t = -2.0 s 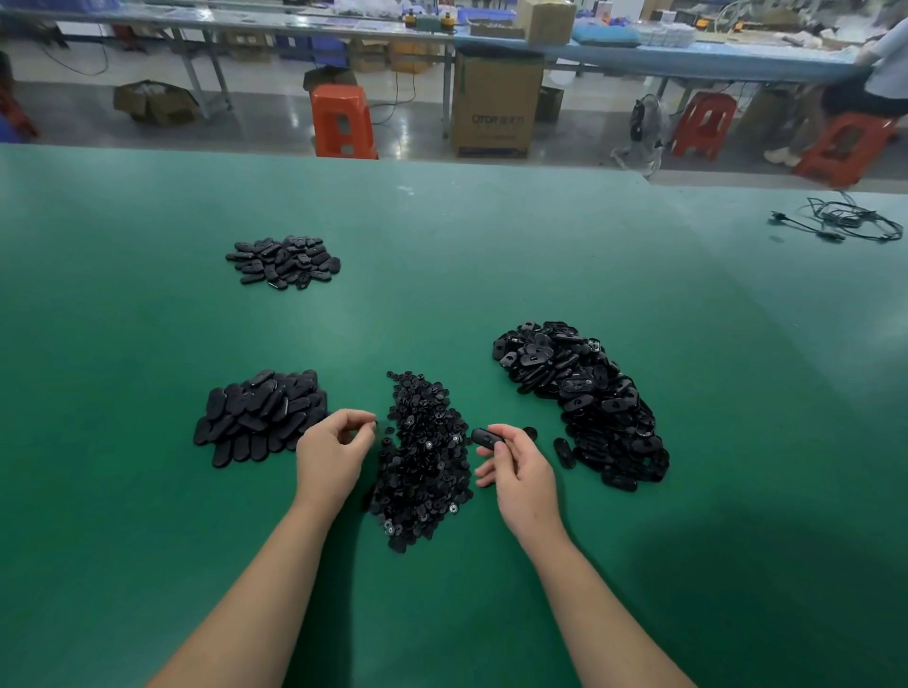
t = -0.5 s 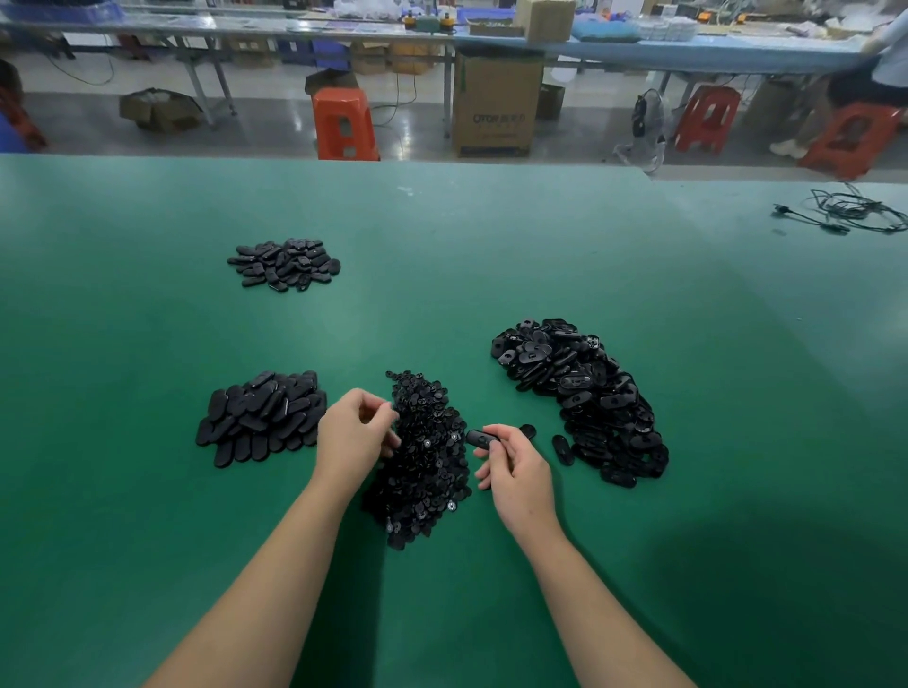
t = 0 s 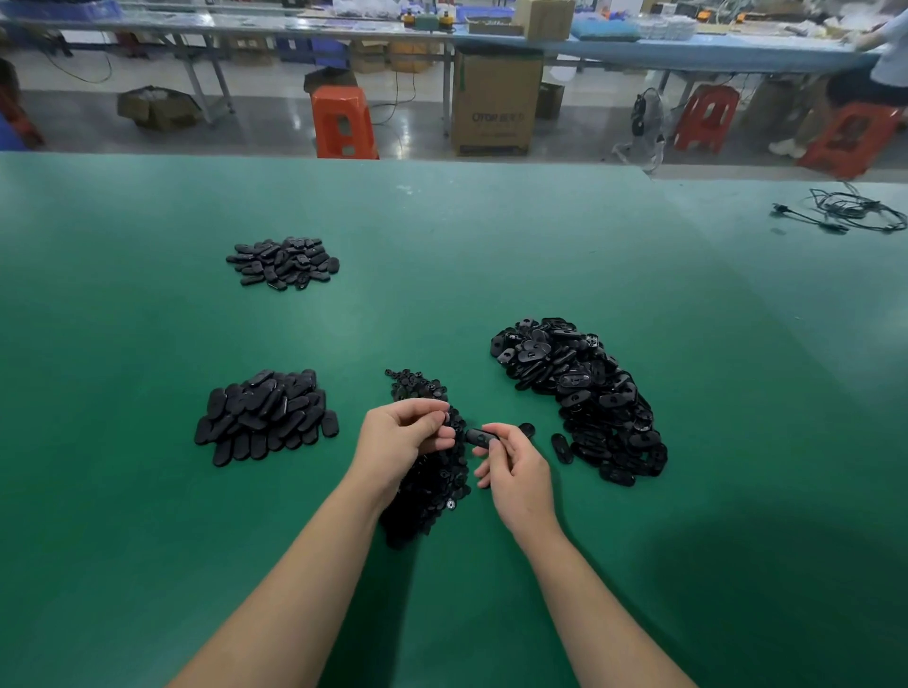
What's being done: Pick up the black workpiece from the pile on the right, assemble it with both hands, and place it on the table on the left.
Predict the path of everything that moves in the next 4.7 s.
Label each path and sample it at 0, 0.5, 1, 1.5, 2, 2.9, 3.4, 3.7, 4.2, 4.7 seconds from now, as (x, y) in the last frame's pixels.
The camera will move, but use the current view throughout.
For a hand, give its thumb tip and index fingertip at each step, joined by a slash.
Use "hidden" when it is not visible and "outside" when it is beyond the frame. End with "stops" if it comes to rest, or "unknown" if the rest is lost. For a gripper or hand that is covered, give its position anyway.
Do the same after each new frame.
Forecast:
left hand: (439, 419)/(445, 412) (448, 416)/(453, 409) (455, 427)/(459, 417) (455, 424)/(467, 414) (463, 433)/(469, 430) (477, 433)/(473, 430) (486, 441)/(479, 439) (478, 440)/(479, 441) (480, 439)/(479, 438) (471, 444)/(482, 430)

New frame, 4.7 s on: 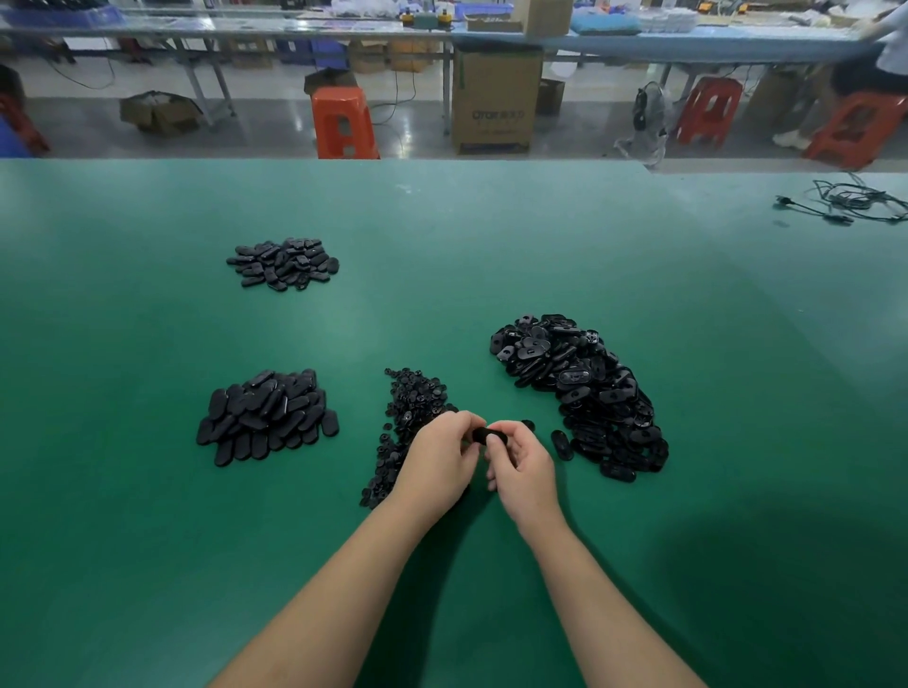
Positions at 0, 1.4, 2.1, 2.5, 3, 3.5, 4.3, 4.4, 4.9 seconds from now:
black oval plastic workpiece: (528, 426) (528, 426) (528, 426) (520, 431) (509, 409) (493, 432) stops
left hand: (471, 441)/(482, 426) (331, 402)/(339, 398) (363, 442)/(372, 437) (367, 436)/(364, 449) (363, 433)/(361, 435) (362, 429)/(361, 431) (424, 406)/(438, 410) (433, 413)/(446, 417) (453, 427)/(460, 425)
right hand: (491, 439)/(486, 436) (494, 448)/(479, 440) (519, 443)/(504, 430) (531, 428)/(522, 408) (518, 416)/(510, 409) (494, 438)/(488, 433) stops

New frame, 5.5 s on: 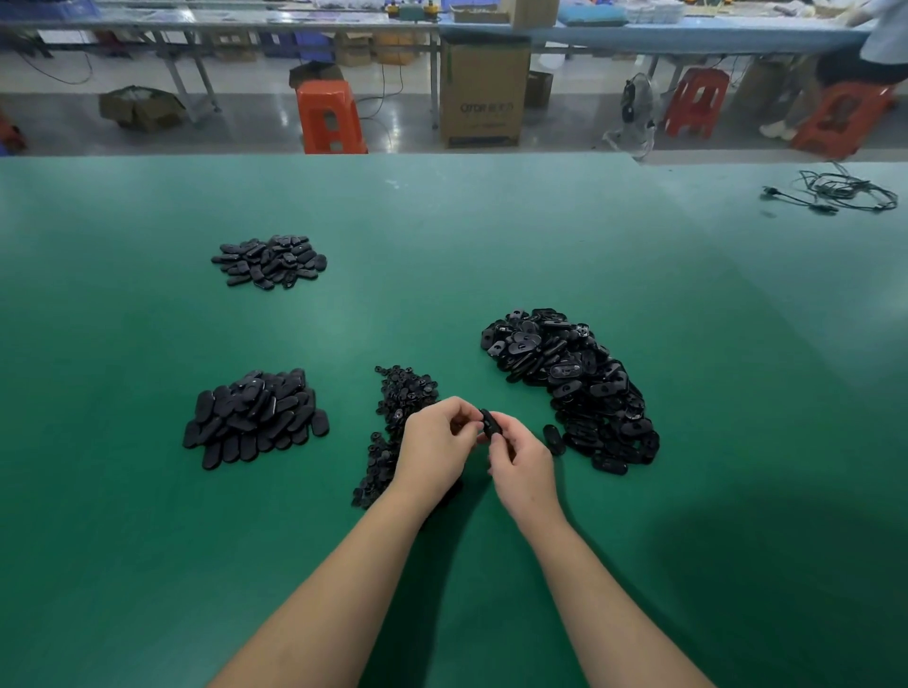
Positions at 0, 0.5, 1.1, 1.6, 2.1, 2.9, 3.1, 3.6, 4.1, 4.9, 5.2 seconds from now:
black oval plastic workpiece: (490, 424) (491, 427) (486, 428) (487, 432) (489, 432) (484, 429) (485, 431) (472, 418) (257, 393) hidden hidden
left hand: (472, 425)/(480, 424) (475, 425)/(481, 426) (476, 427)/(477, 405) (474, 429)/(475, 427) (475, 427)/(474, 426) (472, 431)/(483, 415) (472, 430)/(485, 414) (457, 428)/(461, 412) (272, 392)/(254, 389) (367, 440)/(376, 434) (372, 432)/(377, 432)
right hand: (497, 438)/(483, 417) (495, 439)/(482, 417) (490, 436)/(479, 426) (491, 439)/(478, 428) (491, 439)/(478, 428) (487, 433)/(479, 426) (488, 435)/(478, 429) (494, 425)/(484, 419) (491, 428)/(478, 433) stops

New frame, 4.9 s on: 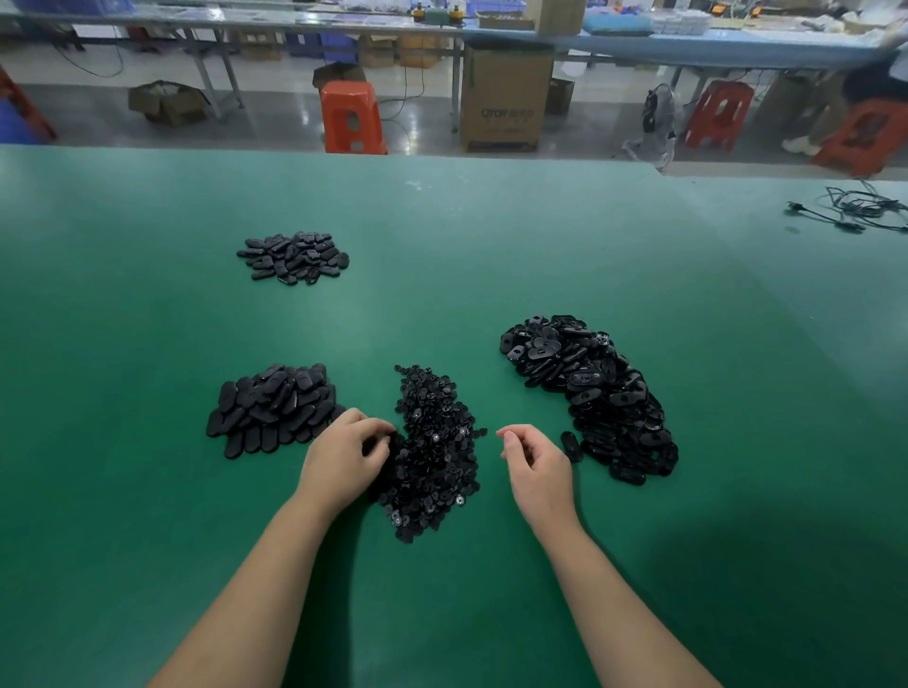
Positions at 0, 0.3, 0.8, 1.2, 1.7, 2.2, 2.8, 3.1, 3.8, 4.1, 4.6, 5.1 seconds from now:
black oval plastic workpiece: (570, 445) (570, 445) (570, 445) (548, 443) (522, 441) (517, 436) (502, 436) (496, 433) (505, 432) stops
left hand: (386, 437)/(394, 432) (391, 430)/(396, 430) (383, 425)/(388, 434) (381, 425)/(388, 436) (384, 424)/(388, 439) (389, 422)/(389, 440) (382, 424)/(389, 414) (417, 404)/(415, 397) (489, 430)/(492, 431) (491, 432)/(494, 434) stops
right hand: (509, 436)/(494, 439) (508, 436)/(494, 440) (508, 441)/(493, 441) (555, 432)/(553, 429) (520, 446)/(519, 437) (522, 433)/(521, 429) (505, 442)/(501, 435) (505, 438)/(501, 420) (508, 440)/(500, 432) stops

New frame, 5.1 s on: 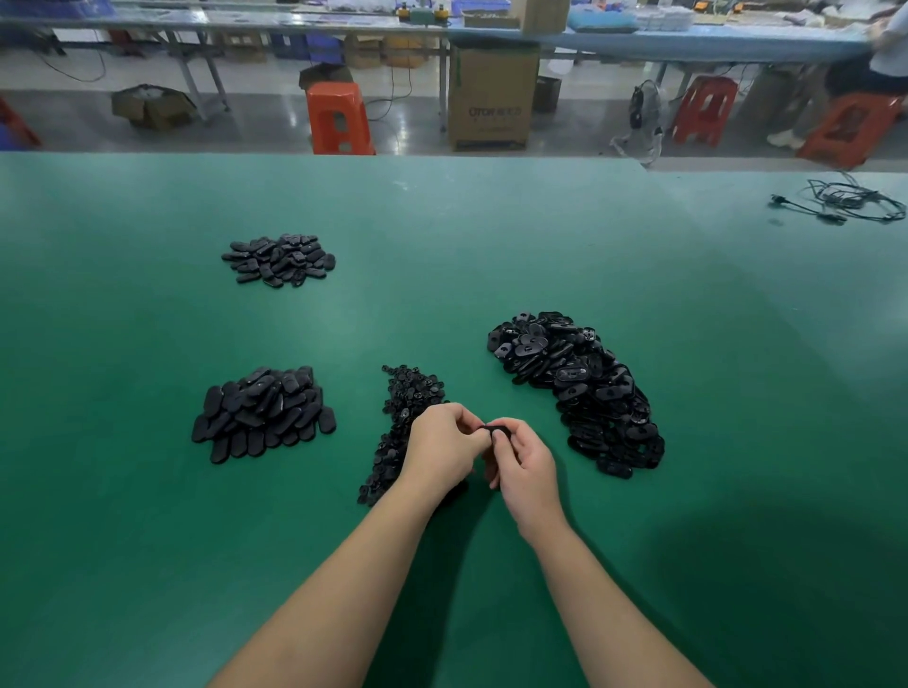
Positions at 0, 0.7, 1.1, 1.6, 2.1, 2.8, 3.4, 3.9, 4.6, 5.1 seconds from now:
black oval plastic workpiece: (497, 431) (481, 426) (302, 395) hidden hidden hidden hidden hidden hidden hidden
black oval plastic workpiece: (614, 468) (614, 468) (614, 468) (614, 468) (614, 468) (607, 469) (551, 471) (515, 438) (506, 429) (511, 425)
left hand: (483, 433)/(480, 436) (471, 426)/(479, 411) (297, 404)/(292, 389) (353, 411)/(363, 401) (369, 427)/(380, 414) (376, 422)/(376, 424) (375, 422)/(374, 429) (375, 421)/(374, 427) (368, 422)/(370, 423) (404, 396)/(410, 390)
right hand: (496, 435)/(486, 435) (500, 429)/(489, 428) (492, 434)/(482, 430) (491, 437)/(480, 435) (486, 443)/(475, 439) (603, 473)/(598, 463) (542, 470)/(544, 455) (516, 435)/(520, 427) (507, 434)/(504, 420) (512, 427)/(510, 427)

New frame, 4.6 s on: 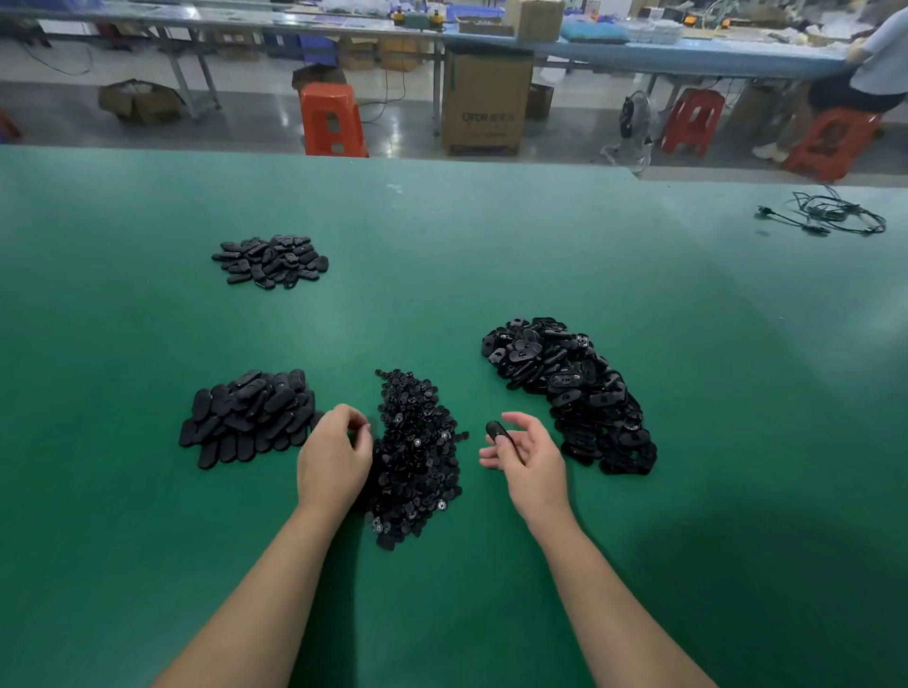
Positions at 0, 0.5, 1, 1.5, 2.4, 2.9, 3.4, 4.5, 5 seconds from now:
black oval plastic workpiece: (501, 436) (506, 431) (506, 427) (496, 431) (496, 433) (498, 428) (499, 433) (355, 395) (281, 385)
left hand: (361, 427)/(363, 428) (398, 401)/(404, 395) (435, 412)/(436, 406) (455, 423)/(454, 419) (485, 438)/(484, 438) (496, 431)/(490, 431) (486, 436)/(487, 440) (352, 401)/(346, 392) (276, 386)/(279, 378)

